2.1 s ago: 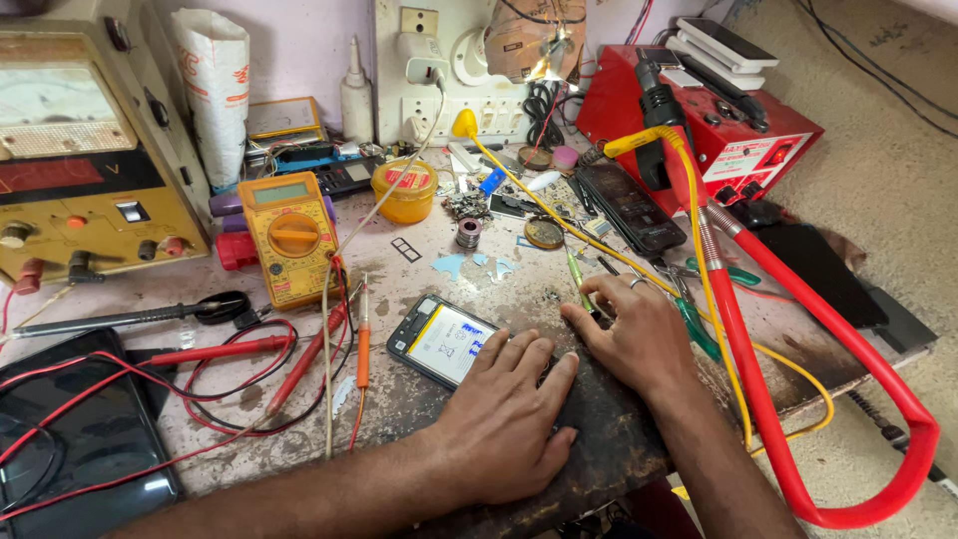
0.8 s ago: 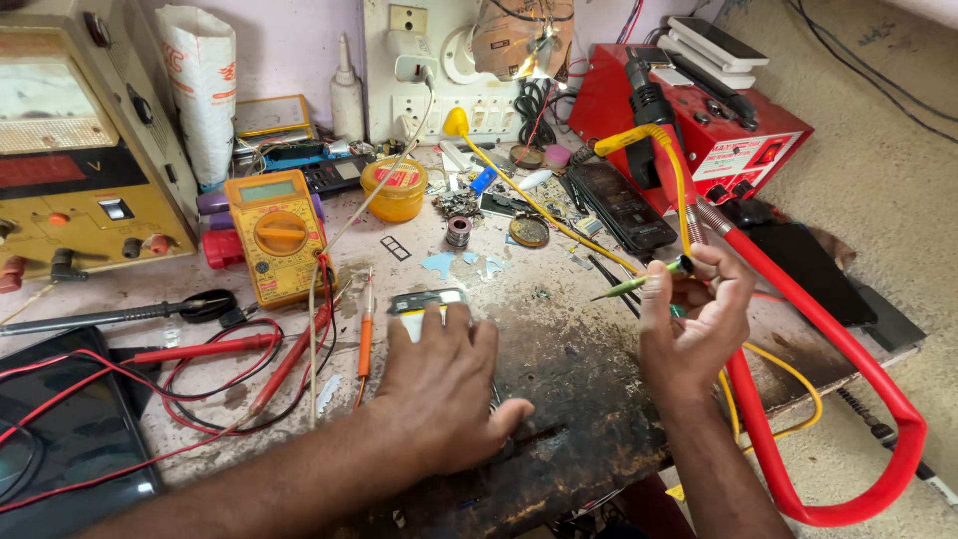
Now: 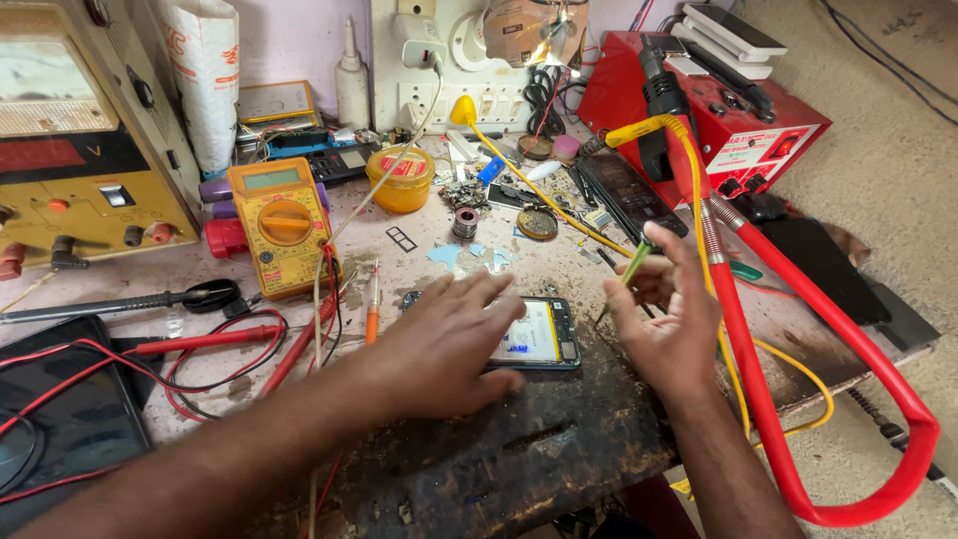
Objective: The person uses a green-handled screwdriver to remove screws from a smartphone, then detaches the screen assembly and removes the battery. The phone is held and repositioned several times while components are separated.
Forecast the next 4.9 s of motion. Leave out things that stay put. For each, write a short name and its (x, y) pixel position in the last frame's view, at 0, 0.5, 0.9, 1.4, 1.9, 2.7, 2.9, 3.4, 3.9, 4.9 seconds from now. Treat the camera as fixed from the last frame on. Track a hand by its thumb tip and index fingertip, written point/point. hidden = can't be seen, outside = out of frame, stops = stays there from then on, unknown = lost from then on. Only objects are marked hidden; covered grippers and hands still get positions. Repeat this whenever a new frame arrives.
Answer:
green-handled screwdriver: (626, 277) (590, 262) (580, 268) (567, 267) (572, 271) (577, 269) (579, 270) (591, 267) (590, 274) (586, 276)
left hand: (509, 384)/(517, 303) (514, 403)/(497, 333) (526, 401)/(491, 339) (518, 353)/(495, 335) (542, 328)/(544, 318) stops
right hand: (612, 285)/(650, 231) (573, 276)/(626, 212) (560, 284)/(608, 221) (552, 291)/(584, 228) (559, 284)/(597, 227) (577, 283)/(605, 227) (573, 281)/(605, 228) (584, 283)/(629, 220) (574, 294)/(618, 233) (566, 293)/(612, 228)

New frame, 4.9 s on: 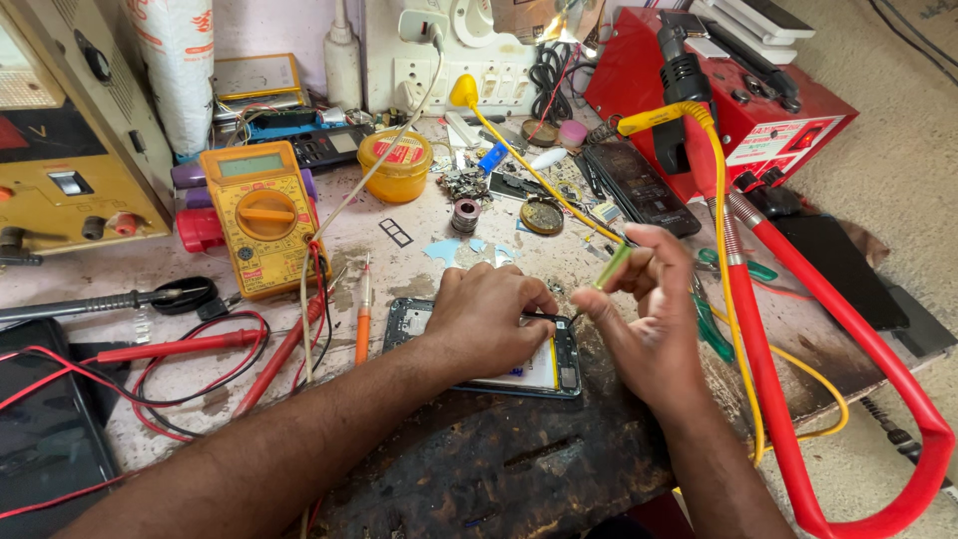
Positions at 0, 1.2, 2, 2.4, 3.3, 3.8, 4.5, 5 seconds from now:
green-handled screwdriver: (602, 280) (600, 283) (593, 285) (602, 291) (597, 284) (623, 281) stops
left hand: (553, 332)/(550, 319) (550, 330)/(549, 321) (549, 332)/(552, 324) (558, 333)/(557, 328) (544, 331)/(559, 329) (545, 329)/(562, 315) (548, 300)/(556, 310) (558, 306)/(558, 305)
right hand: (578, 298)/(633, 228) (580, 308)/(630, 240) (596, 298)/(619, 241) (575, 311)/(634, 251) (575, 322)/(630, 252) (606, 296)/(668, 242) (600, 285)/(667, 232) (605, 285)/(674, 238)

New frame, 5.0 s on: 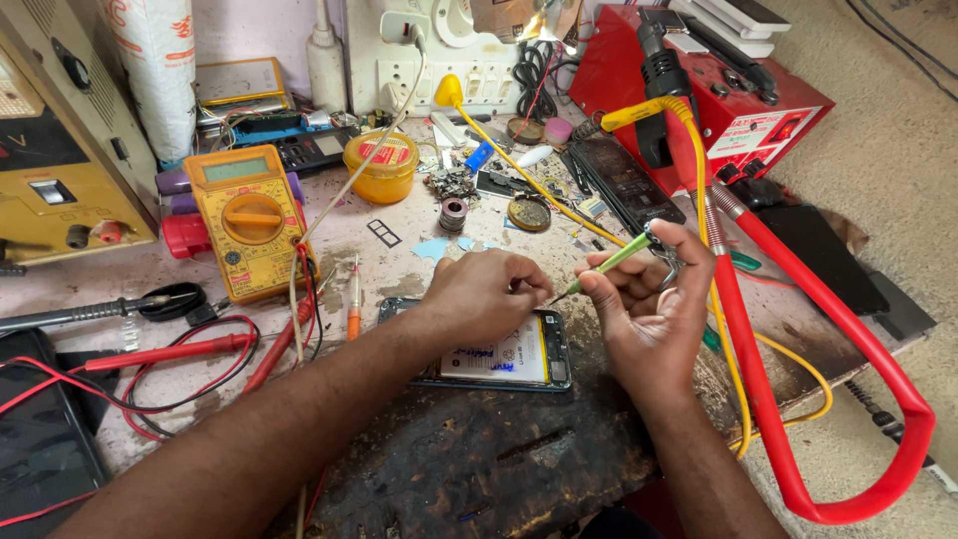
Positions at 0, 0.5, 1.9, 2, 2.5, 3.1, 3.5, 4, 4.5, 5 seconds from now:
green-handled screwdriver: (603, 266) (603, 275) (620, 264) (628, 267) (591, 287) (590, 284) (591, 290) (590, 294) (588, 291) (604, 286)
left hand: (543, 301)/(544, 300) (535, 300)/(536, 282) (545, 305)/(545, 297) (541, 294)/(544, 284) (552, 328)/(549, 290) (549, 331)/(552, 315) (529, 398)/(554, 335) (521, 420)/(551, 338) (524, 416)/(553, 335) (537, 403)/(550, 335)
right hand: (588, 278)/(654, 230) (588, 284)/(649, 228) (599, 274)/(675, 231) (605, 275)/(677, 229) (571, 299)/(621, 242) (571, 307)/(620, 241) (593, 303)/(623, 247) (587, 312)/(625, 247) (588, 310)/(623, 247) (592, 300)/(649, 242)

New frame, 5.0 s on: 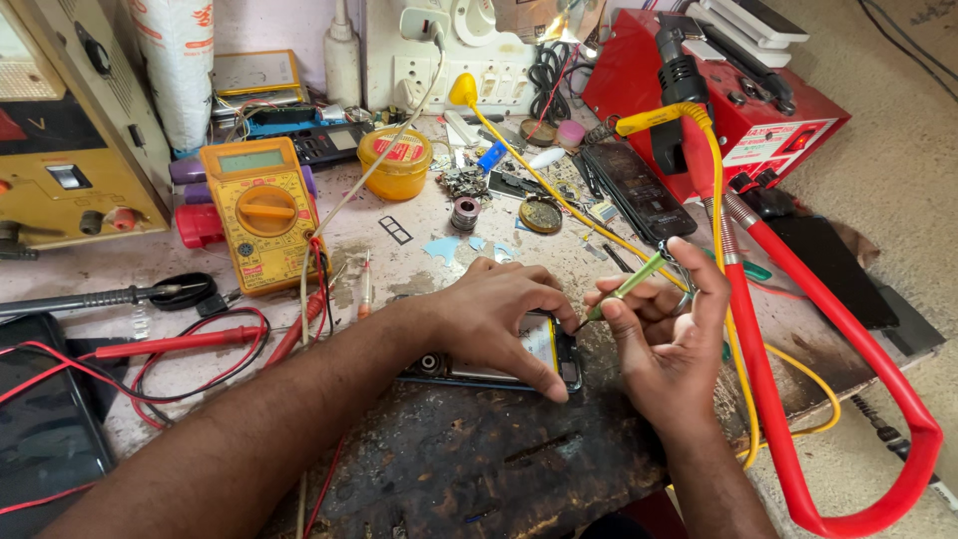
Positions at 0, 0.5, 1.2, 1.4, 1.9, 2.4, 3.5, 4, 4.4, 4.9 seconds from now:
green-handled screwdriver: (621, 290) (634, 295) (616, 306) (614, 310) (606, 303) (611, 297) (615, 300) (617, 300) (607, 302) (588, 304)
left hand: (550, 406)/(563, 337) (555, 293)/(569, 292) (563, 333)/(563, 308) (567, 330)/(565, 314) (549, 381)/(569, 351) (543, 399)/(566, 336) (552, 392)/(576, 318) (546, 397)/(575, 312) (542, 398)/(566, 321) (545, 398)/(565, 328)
right hand: (608, 304)/(670, 247) (616, 303)/(687, 247) (589, 325)/(651, 263) (582, 331)/(653, 267) (610, 322)/(644, 263) (596, 322)/(649, 256) (603, 313)/(656, 256) (604, 314)/(663, 257) (575, 330)/(642, 264) (579, 331)/(609, 269)

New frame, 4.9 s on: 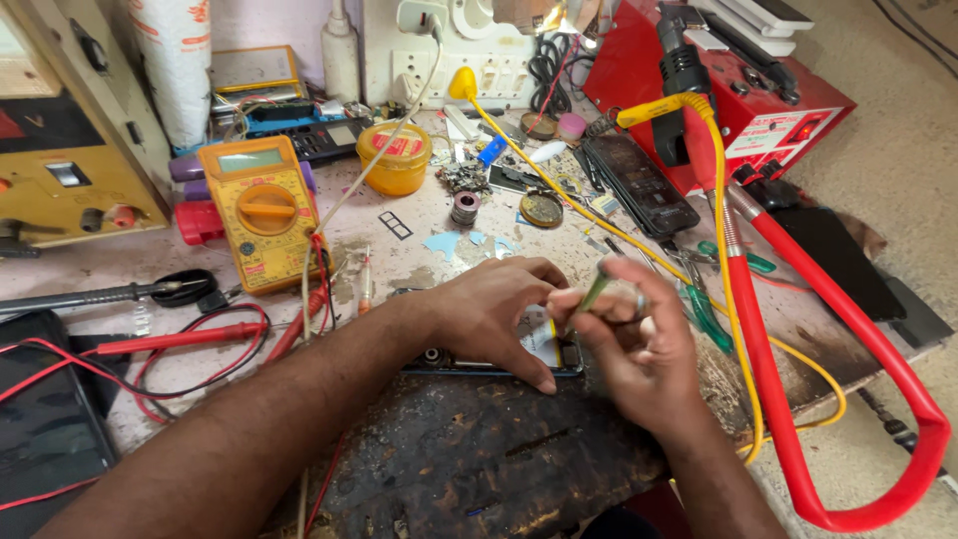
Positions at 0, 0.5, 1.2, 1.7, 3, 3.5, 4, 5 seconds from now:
green-handled screwdriver: (588, 298) (596, 301) (597, 297) (600, 298) (632, 288) (636, 277) (652, 271) (633, 314)
left hand: (545, 393)/(566, 323) (546, 395)/(559, 338) (544, 394)/(559, 332) (544, 393)/(558, 332) (560, 314)/(565, 306) (568, 320)/(568, 309) (548, 272)/(557, 267) (563, 407)/(571, 332)
right hand: (579, 325)/(610, 263) (593, 315)/(629, 261) (575, 327)/(630, 256) (571, 325)/(637, 253) (615, 298)/(685, 242) (616, 287)/(698, 240) (633, 277)/(720, 237) (615, 325)/(674, 270)

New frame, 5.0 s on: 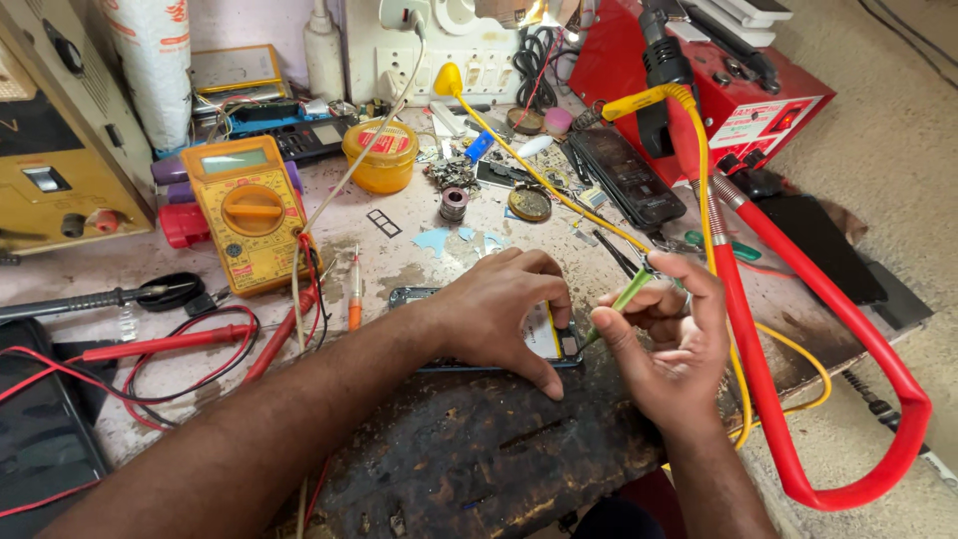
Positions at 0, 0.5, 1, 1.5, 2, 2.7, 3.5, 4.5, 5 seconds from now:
green-handled screwdriver: (618, 305) (618, 314) (600, 313) (609, 312) (610, 309) (636, 311) (597, 323) (609, 321) (610, 324)
left hand: (552, 399)/(558, 324) (551, 400)/(558, 323) (554, 400)/(557, 321) (557, 400)/(561, 326) (551, 397)/(569, 346) (551, 397)/(574, 354) (550, 396)/(565, 344) (549, 392)/(558, 355) (548, 389)/(563, 354)
right hand: (601, 317)/(658, 261) (589, 329)/(658, 271) (590, 345)/(622, 279) (603, 343)/(638, 276) (604, 338)/(646, 273) (622, 326)/(692, 269) (586, 346)/(623, 294) (583, 336)/(642, 285) (585, 342)/(643, 291)

